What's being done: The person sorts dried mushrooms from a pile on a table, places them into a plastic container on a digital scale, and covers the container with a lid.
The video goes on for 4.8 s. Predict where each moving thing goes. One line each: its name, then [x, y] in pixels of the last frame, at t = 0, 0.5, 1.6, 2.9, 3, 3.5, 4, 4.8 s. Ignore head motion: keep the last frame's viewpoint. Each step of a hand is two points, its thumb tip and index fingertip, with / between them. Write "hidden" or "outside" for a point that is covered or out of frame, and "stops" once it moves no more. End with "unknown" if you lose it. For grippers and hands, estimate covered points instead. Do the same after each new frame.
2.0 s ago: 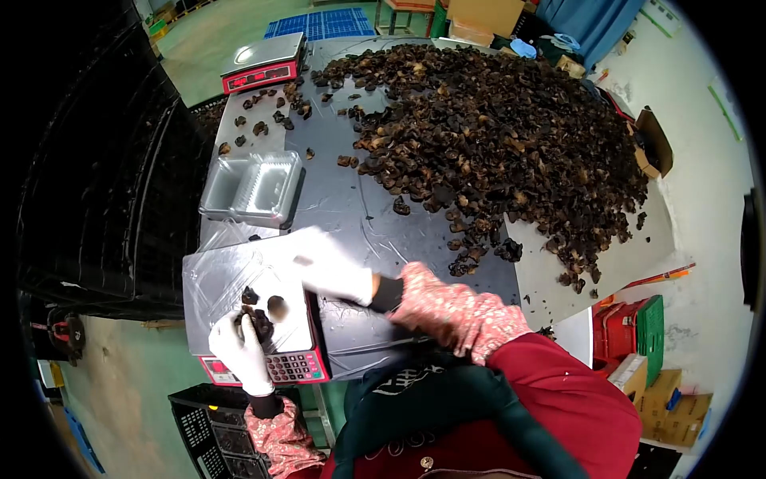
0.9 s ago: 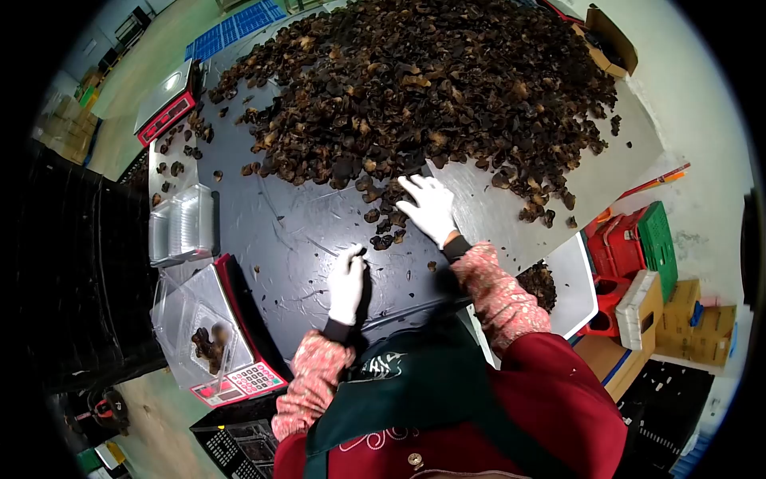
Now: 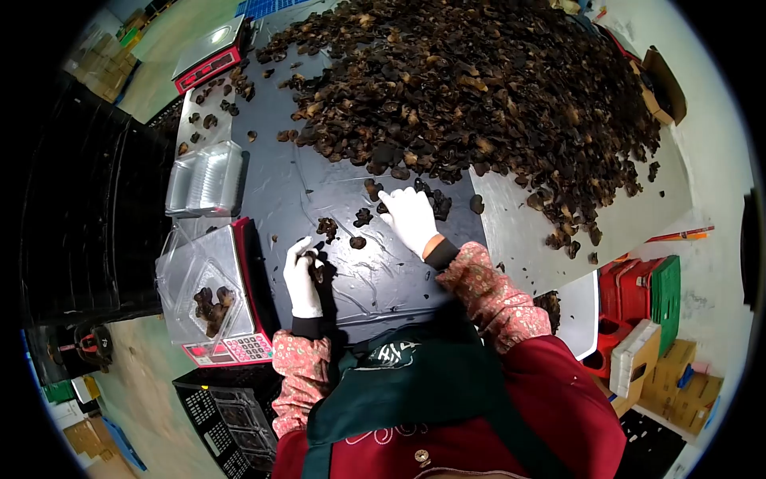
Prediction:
handful of dried mushrooms: [315, 263] [322, 229] [193, 309] [206, 309] [206, 309] [206, 309] [206, 309] hidden
dried mushroom piece: hidden [396, 223] [414, 245] [444, 236] [464, 222] hidden hidden hidden
handful of dried mushrooms: hidden hidden hidden [375, 242] [390, 224] [417, 210] [371, 192] [170, 345]
handful of dried mushrooms: hidden hidden [431, 201] [431, 201] [431, 201] [424, 218] [464, 214] [241, 278]
left hand: [307, 254]/[308, 238] [323, 231]/[313, 212] [181, 305]/[181, 305] [365, 246]/[375, 238] [382, 224]/[389, 216] [418, 214]/[416, 204] [368, 183]/[356, 182] [168, 336]/[166, 334]
right hand: [384, 211]/[384, 198] [401, 217]/[388, 212] [434, 257]/[439, 234] [448, 233]/[444, 223] [465, 219]/[461, 209] [431, 224]/[429, 212] [464, 220]/[464, 209] [227, 305]/[221, 279]

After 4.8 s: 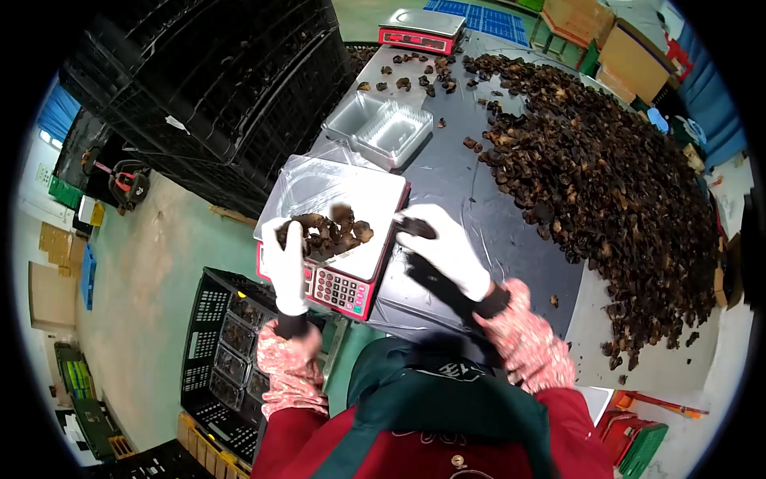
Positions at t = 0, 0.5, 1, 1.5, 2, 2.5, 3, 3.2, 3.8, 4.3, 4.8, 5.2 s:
handful of dried mushrooms: [291, 235] [339, 225] [339, 225] hidden hidden hidden hidden hidden hidden hidden hidden hidden
handful of dried mushrooms: [415, 228] [363, 227] hidden hidden hidden hidden hidden hidden hidden hidden hidden hidden
handful of dried mushrooms: hidden hidden hidden hidden [541, 233] [515, 253] [527, 211] [524, 214] [472, 232] [479, 267] [477, 260] [485, 249]
left hand: [294, 225]/[291, 222] [334, 232]/[328, 206] [509, 294]/[511, 302] [515, 257]/[523, 249] [548, 233]/[549, 224] [526, 237]/[529, 256] [543, 210]/[543, 199] [544, 220]/[542, 209] [487, 236]/[489, 226] [505, 256]/[510, 263] [489, 260]/[486, 249] [494, 251]/[491, 246]
right hand: [402, 241]/[405, 216] [379, 239]/[375, 218] [551, 312]/[556, 306] [570, 273]/[589, 255] [569, 244]/[573, 218] [547, 263]/[556, 237] [587, 381]/[587, 378] [594, 342]/[596, 335] [550, 253]/[550, 246] [528, 259]/[528, 237] [571, 306]/[566, 299] [518, 285]/[522, 268]

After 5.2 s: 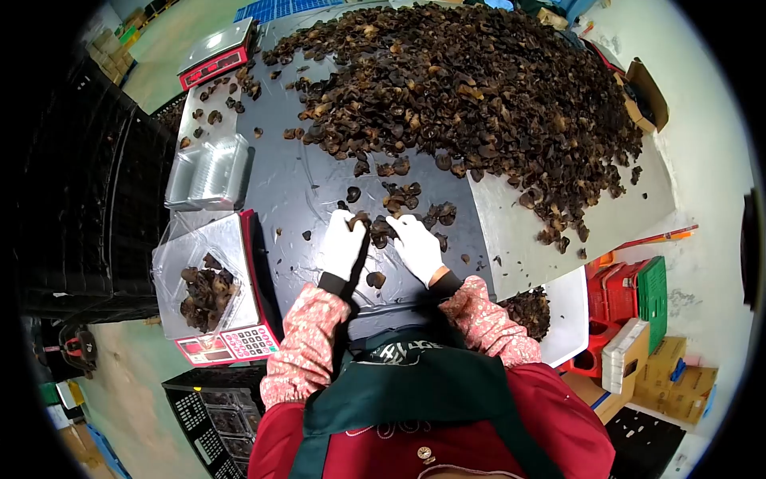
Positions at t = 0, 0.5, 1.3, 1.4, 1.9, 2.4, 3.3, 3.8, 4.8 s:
handful of dried mushrooms: [357, 222] [340, 212] [357, 241] [351, 242] [271, 306] [194, 293] [209, 296] hidden hidden
handful of dried mushrooms: [385, 230] [384, 230] [408, 240] [392, 232] [362, 229] [232, 254] [229, 275] hidden hidden
small bunch of dried mushrooms: hidden hidden hidden hidden hidden hidden [368, 239] [384, 233] [329, 245]
left hand: [357, 223]/[351, 220] [352, 205]/[334, 205] [360, 243]/[352, 236] [356, 244]/[349, 241] [261, 321]/[255, 310] [181, 308]/[171, 301] [342, 271]/[323, 247] [199, 298]/[187, 293] [164, 318]/[166, 306]
right hand: [401, 239]/[394, 221] [380, 246]/[381, 213] [404, 226]/[394, 218] [389, 229]/[379, 213] [332, 234]/[322, 230] [190, 274]/[182, 266] [352, 237]/[349, 225] [372, 223]/[370, 211] [301, 244]/[295, 243]

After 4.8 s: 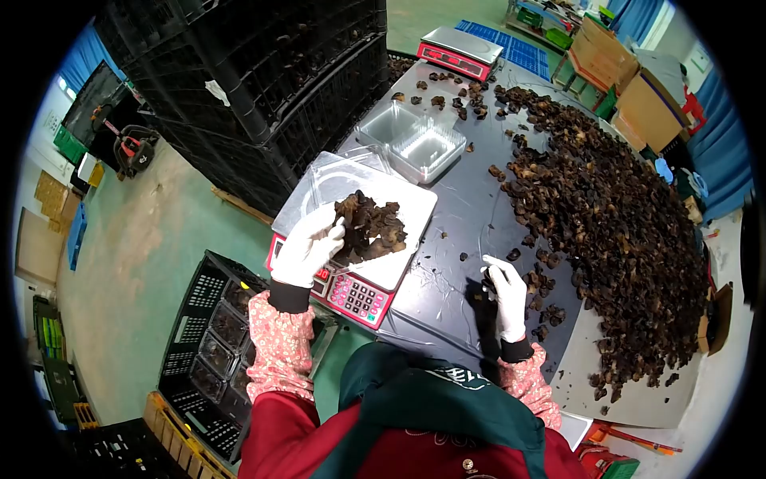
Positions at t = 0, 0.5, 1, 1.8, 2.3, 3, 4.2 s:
small bunch of dried mushrooms: [491, 279] [405, 221] [373, 229] [373, 226] [383, 234] hidden hidden
left hand: [325, 216]/[336, 210] [306, 231]/[313, 227] [335, 234]/[349, 225] [330, 253]/[327, 247] [460, 329]/[465, 320] [467, 319]/[475, 313] [442, 314]/[457, 308]
right hand: [492, 265]/[484, 260] [386, 225]/[385, 204] [374, 219]/[366, 209] [397, 222]/[391, 214] [537, 337]/[536, 331] [495, 302]/[495, 299] [459, 311]/[457, 302]

